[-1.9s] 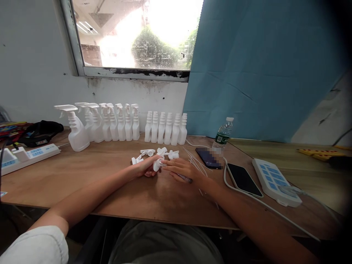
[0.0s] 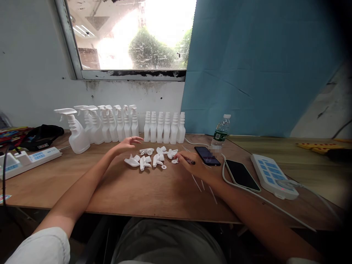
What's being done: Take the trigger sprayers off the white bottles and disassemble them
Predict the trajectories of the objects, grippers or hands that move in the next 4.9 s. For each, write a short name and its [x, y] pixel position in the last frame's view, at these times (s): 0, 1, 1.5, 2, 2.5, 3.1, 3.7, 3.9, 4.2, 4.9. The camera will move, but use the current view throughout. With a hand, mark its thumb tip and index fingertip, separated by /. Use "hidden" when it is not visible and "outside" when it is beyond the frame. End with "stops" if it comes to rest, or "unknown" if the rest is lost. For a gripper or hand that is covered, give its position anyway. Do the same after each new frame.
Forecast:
small screwdriver: [188, 160] [200, 150] [195, 152] [190, 154] [199, 155] [201, 147] [199, 148] [199, 148] [199, 149] hidden
white plastic bottle: [79, 137] [124, 141] [159, 145] [156, 144] [138, 138] [135, 131] [139, 128] stops
white trigger sprayer head: [67, 113] [132, 139] [188, 161] [183, 152] [201, 142] [195, 142] [193, 143] [191, 145] [189, 150] [169, 155]
thin white dip tube: hidden hidden hidden hidden [179, 134] [172, 125] [170, 123] [170, 124] [172, 120] [201, 147]
right hand: [178, 155]/[175, 160] [193, 140]/[185, 147] [182, 147]/[180, 150] [178, 152]/[183, 153] [196, 143]/[196, 146] [194, 143]/[198, 144] [191, 144]/[196, 145] [189, 146]/[193, 146] [189, 146]/[193, 146] [179, 156]/[182, 155]

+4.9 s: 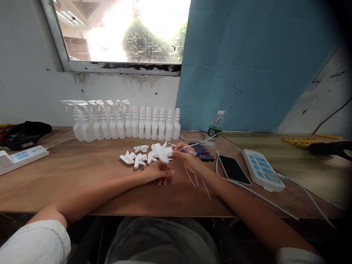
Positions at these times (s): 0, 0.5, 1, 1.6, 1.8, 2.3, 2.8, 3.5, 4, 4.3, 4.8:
small screwdriver: hidden hidden [211, 148] [200, 147] [196, 146] [182, 162] [179, 158] [174, 172] [177, 158] [178, 158] [175, 169]
white trigger sprayer head: [163, 153] [159, 163] [152, 167] [156, 164] [155, 164] [155, 163] [156, 163] [157, 164] [155, 166] [153, 163] [153, 162]
thin white dip tube: [195, 144] [209, 163] [228, 143] [200, 165] hidden hidden hidden hidden hidden hidden hidden
left hand: [175, 173]/[172, 174] [160, 153]/[169, 165] [158, 160]/[166, 166] [157, 156]/[158, 159] [158, 157]/[157, 159] [159, 156]/[157, 159] [160, 156]/[158, 160] [160, 156]/[159, 158] [159, 160]/[156, 161] [156, 156]/[156, 161] [156, 153]/[156, 159]

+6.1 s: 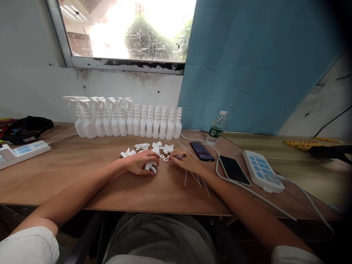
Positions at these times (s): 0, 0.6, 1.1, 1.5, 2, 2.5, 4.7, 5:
small screwdriver: [179, 156] [181, 153] [181, 154] [181, 154] [189, 137] [216, 124] [203, 125] [197, 128]
white plastic bottle: [130, 122] [130, 122] [130, 122] [132, 122] [150, 135] [178, 140] [127, 120] [123, 121]
white trigger sprayer head: [128, 100] [128, 100] [129, 100] [130, 100] [163, 97] [204, 107] [223, 116] [216, 119]
thin white dip tube: hidden hidden hidden hidden hidden hidden [196, 151] [188, 151]
left hand: [152, 175]/[160, 168] [138, 137]/[139, 135] [132, 106]/[130, 97] [134, 101]/[130, 102] [157, 95]/[153, 91] [173, 150]/[171, 132] [119, 125]/[119, 121] [120, 131]/[117, 130]
right hand: [170, 157]/[168, 161] [173, 154]/[172, 159] [173, 155]/[172, 158] [172, 154]/[172, 158] [180, 133]/[177, 130] [200, 116]/[198, 115] [222, 119]/[212, 118] [212, 121]/[203, 122]

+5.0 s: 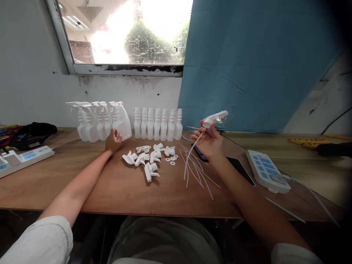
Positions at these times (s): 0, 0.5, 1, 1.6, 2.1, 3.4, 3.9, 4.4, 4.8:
small screwdriver: [197, 129] [192, 131] hidden hidden hidden [192, 139] [189, 144] [184, 165] [183, 158]
white plastic bottle: [123, 124] [128, 127] [129, 126] stops
white trigger sprayer head: [215, 120] [209, 121] [204, 122] [200, 126] [188, 126] [163, 164] [159, 161] stops
thin white dip tube: [189, 153] [187, 154] [187, 155] [176, 158] [185, 161] [197, 164] hidden hidden hidden
left hand: [121, 134]/[118, 133] [130, 139]/[126, 140] [129, 142]/[129, 139] [128, 142]/[129, 136] [182, 180]/[182, 182] [167, 159]/[169, 160] [161, 150]/[162, 158] [163, 153]/[164, 159] [163, 154]/[162, 160]
right hand: [212, 121]/[203, 122] [206, 124]/[197, 125] [202, 126]/[196, 127] [194, 130]/[192, 130] [188, 131]/[188, 137] [182, 136]/[185, 138] [183, 139]/[178, 146] [176, 163]/[178, 166] [176, 157]/[177, 162]

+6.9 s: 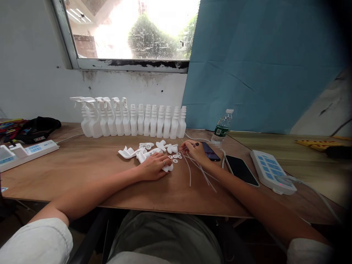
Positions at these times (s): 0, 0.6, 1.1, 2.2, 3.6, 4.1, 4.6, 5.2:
small screwdriver: [191, 146] [197, 147] [196, 148] [192, 131] hidden hidden [220, 123] hidden
white plastic bottle: [127, 122] [127, 122] [127, 122] [156, 146] [155, 148] [134, 126] [123, 114] [124, 122]
white trigger sprayer head: [124, 100] [124, 100] [124, 100] [175, 104] [196, 121] [201, 133] [232, 116] [204, 128]
left hand: [169, 172]/[172, 168] [136, 130]/[134, 125] [135, 108]/[132, 102] [169, 114]/[166, 113] [158, 140]/[169, 135] unknown
right hand: [185, 143]/[182, 148] [192, 145]/[188, 149] [191, 146]/[187, 150] [181, 131]/[176, 123] [188, 128]/[189, 127] [193, 135]/[196, 125] [223, 118]/[224, 118] [200, 132]/[203, 130]

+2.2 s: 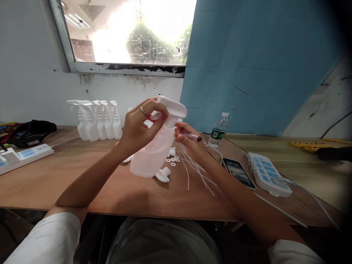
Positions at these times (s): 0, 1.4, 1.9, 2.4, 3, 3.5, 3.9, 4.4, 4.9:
small screwdriver: [189, 135] hidden hidden [216, 127] hidden hidden hidden hidden hidden
white plastic bottle: [153, 151] [152, 152] [131, 129] [120, 117] [121, 125] [123, 125] [124, 123] stops
white trigger sprayer head: [172, 109] [193, 125] [198, 136] [228, 120] [201, 131] [202, 131] [205, 127] [201, 126] [200, 128]
left hand: [166, 118]/[164, 117] [155, 144]/[167, 138] unknown
right hand: [178, 134]/[173, 126] [185, 131]/[186, 130] [190, 139]/[193, 129] [219, 122]/[220, 122] [197, 136]/[200, 134] [198, 135]/[200, 133] [201, 130]/[198, 130] [199, 130]/[197, 131] [202, 130]/[200, 133]

